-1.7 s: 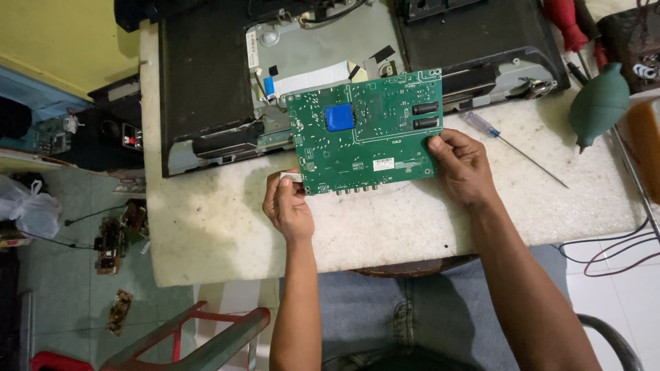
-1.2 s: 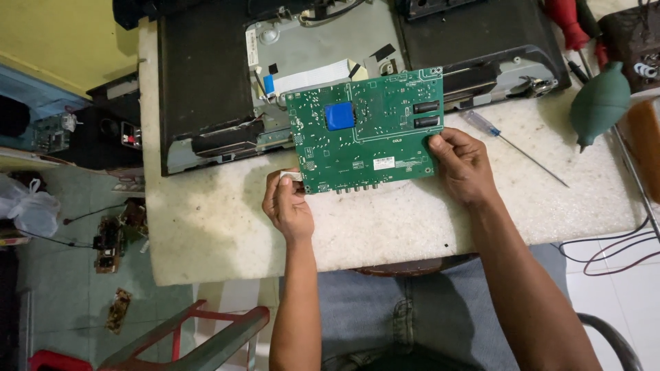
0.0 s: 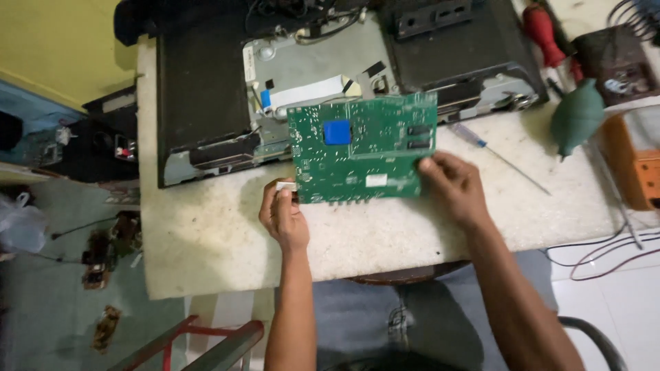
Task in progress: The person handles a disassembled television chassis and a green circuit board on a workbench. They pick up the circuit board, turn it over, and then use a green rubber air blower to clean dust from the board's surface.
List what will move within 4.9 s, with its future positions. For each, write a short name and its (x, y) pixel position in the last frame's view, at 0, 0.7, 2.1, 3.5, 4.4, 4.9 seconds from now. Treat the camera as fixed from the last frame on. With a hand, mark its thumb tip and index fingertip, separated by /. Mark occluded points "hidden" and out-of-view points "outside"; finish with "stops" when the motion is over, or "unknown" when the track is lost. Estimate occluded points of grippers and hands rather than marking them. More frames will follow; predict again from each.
green circuit board: (361, 148) (349, 153) (346, 154) (357, 162) (354, 160) (355, 156)
left hand: (287, 191)/(290, 184) (288, 101)/(290, 91) (318, 171)/(295, 151) (326, 170)/(314, 151) (325, 171)/(313, 152) (322, 173)/(309, 157)
right hand: (410, 170)/(406, 166) (349, 227)/(347, 219) (398, 188)/(406, 166) (400, 187)/(404, 168) (400, 185)/(407, 168) (404, 186)/(410, 170)

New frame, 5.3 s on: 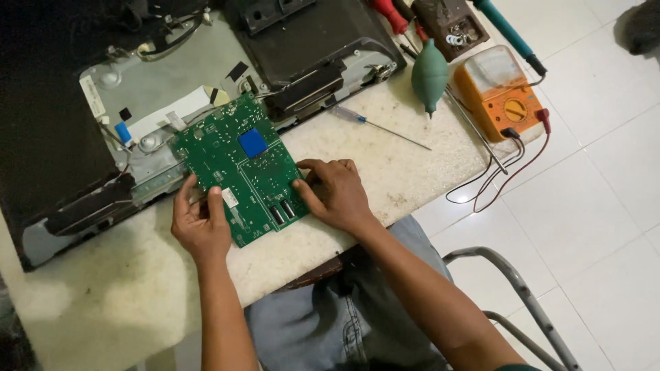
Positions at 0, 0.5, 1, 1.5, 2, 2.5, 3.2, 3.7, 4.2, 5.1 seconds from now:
orange analog multimeter: (500, 94) (500, 94) (500, 94) (499, 117) (499, 144) (390, 160) (405, 227) (398, 272) (415, 279) (411, 241)
left hand: (216, 192)/(195, 179) (219, 191)/(196, 179) (207, 190)/(188, 177) (210, 190)/(189, 177) (285, 199)/(251, 191) (374, 180)/(366, 160) (341, 227)/(384, 204) (369, 307)/(391, 224) (394, 330)/(406, 238) (350, 281)/(374, 190)
right hand: (296, 184)/(297, 167) (312, 187)/(310, 167) (491, 129)/(530, 114) unknown

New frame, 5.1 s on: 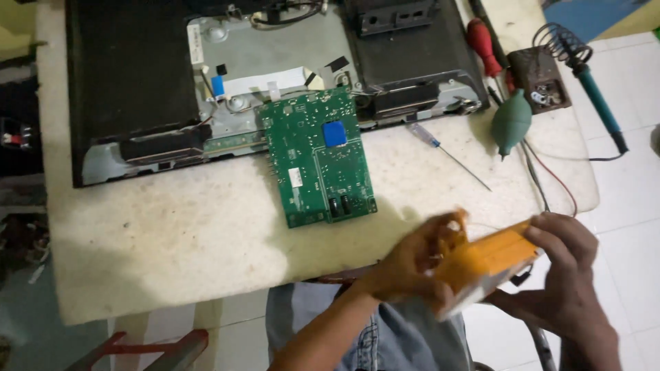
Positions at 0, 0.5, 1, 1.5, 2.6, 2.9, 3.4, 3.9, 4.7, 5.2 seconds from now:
green circuit board: (320, 157) (320, 157) (320, 157) (320, 157) (320, 157) (320, 157) (318, 154) (324, 161) (344, 183) (346, 178)
orange analog multimeter: (487, 268) (457, 202) (504, 130) (433, 13) (422, 4) (423, 2) (419, 35) stops
left hand: (443, 286)/(461, 210) (460, 151)/(433, 126) (392, 226)/(390, 199) (342, 246)/(336, 233) (367, 8)/outside (355, 7)/outside (272, 151)/(254, 134) (298, 197)/(276, 187) (289, 203)/(275, 193) (299, 200)/(291, 192)
right hand: (476, 293)/(534, 231) (459, 197)/(466, 192) (547, 108)/(512, 111) outside outside outside (396, 158)/(409, 137) (380, 172)/(381, 150) (373, 199)/(387, 171) (494, 137)/(526, 121)

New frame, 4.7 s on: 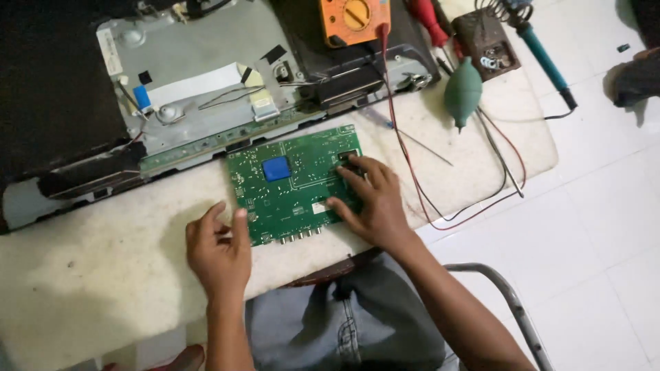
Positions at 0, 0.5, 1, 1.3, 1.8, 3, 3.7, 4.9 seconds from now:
green circuit board: (300, 184) (303, 177) (305, 178) (303, 174) (305, 172) (305, 170) (307, 171) (323, 145)
green rubber air blower: (463, 92) (458, 91) (454, 127) (365, 146) (355, 162) (379, 135) (406, 132) (423, 135)
left hand: (242, 216)/(226, 207) (252, 211)/(243, 203) (263, 205)/(244, 195) (327, 197)/(278, 169) (324, 198)/(279, 161) (302, 185)/(279, 158) (286, 181)/(238, 170) (283, 167)/(255, 159)
right hand: (331, 198)/(340, 166) (446, 114)/(474, 93) (422, 155)/(447, 104) (361, 159)/(360, 127) (341, 178)/(348, 141) (389, 136)/(371, 127) (436, 132)/(390, 115) (450, 142)/(421, 108)

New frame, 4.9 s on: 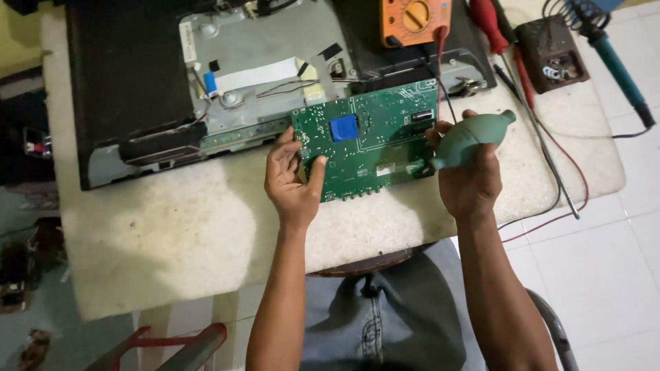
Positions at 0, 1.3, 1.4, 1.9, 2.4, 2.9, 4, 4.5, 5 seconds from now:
green circuit board: (366, 141) (393, 132) (393, 131) (365, 154) (299, 147) stops
green rubber air blower: (471, 139) (489, 135) (481, 138) (449, 163) (370, 156) (368, 143) (337, 140) (335, 137) (419, 115)
left hand: (326, 158)/(301, 147) (346, 151)/(321, 129) (348, 152)/(323, 130) (308, 172)/(286, 154) (245, 168)/(220, 151) (250, 162)/(226, 144) (322, 197)/(317, 187) (323, 195)/(317, 188) (316, 191)/(311, 182)
right hand: (500, 148)/(472, 112) (488, 139)/(494, 121) (477, 145)/(490, 121) (430, 167)/(455, 143) (362, 176)/(377, 128) (363, 160)/(372, 124) (322, 155)/(332, 125) (316, 154)/(327, 122) (407, 124)/(423, 103)

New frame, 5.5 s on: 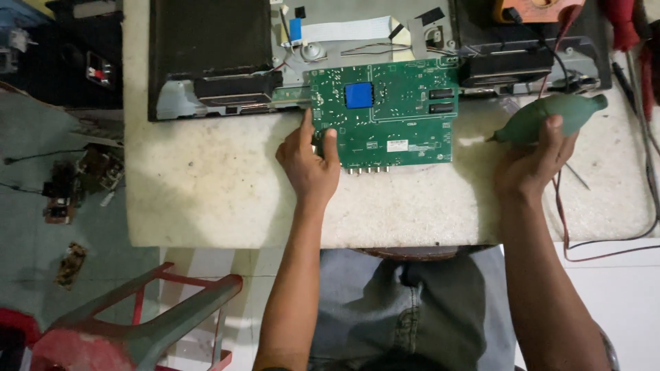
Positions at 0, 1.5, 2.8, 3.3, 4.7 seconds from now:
left hand: (329, 133)/(311, 113) (313, 152)/(303, 122) stops

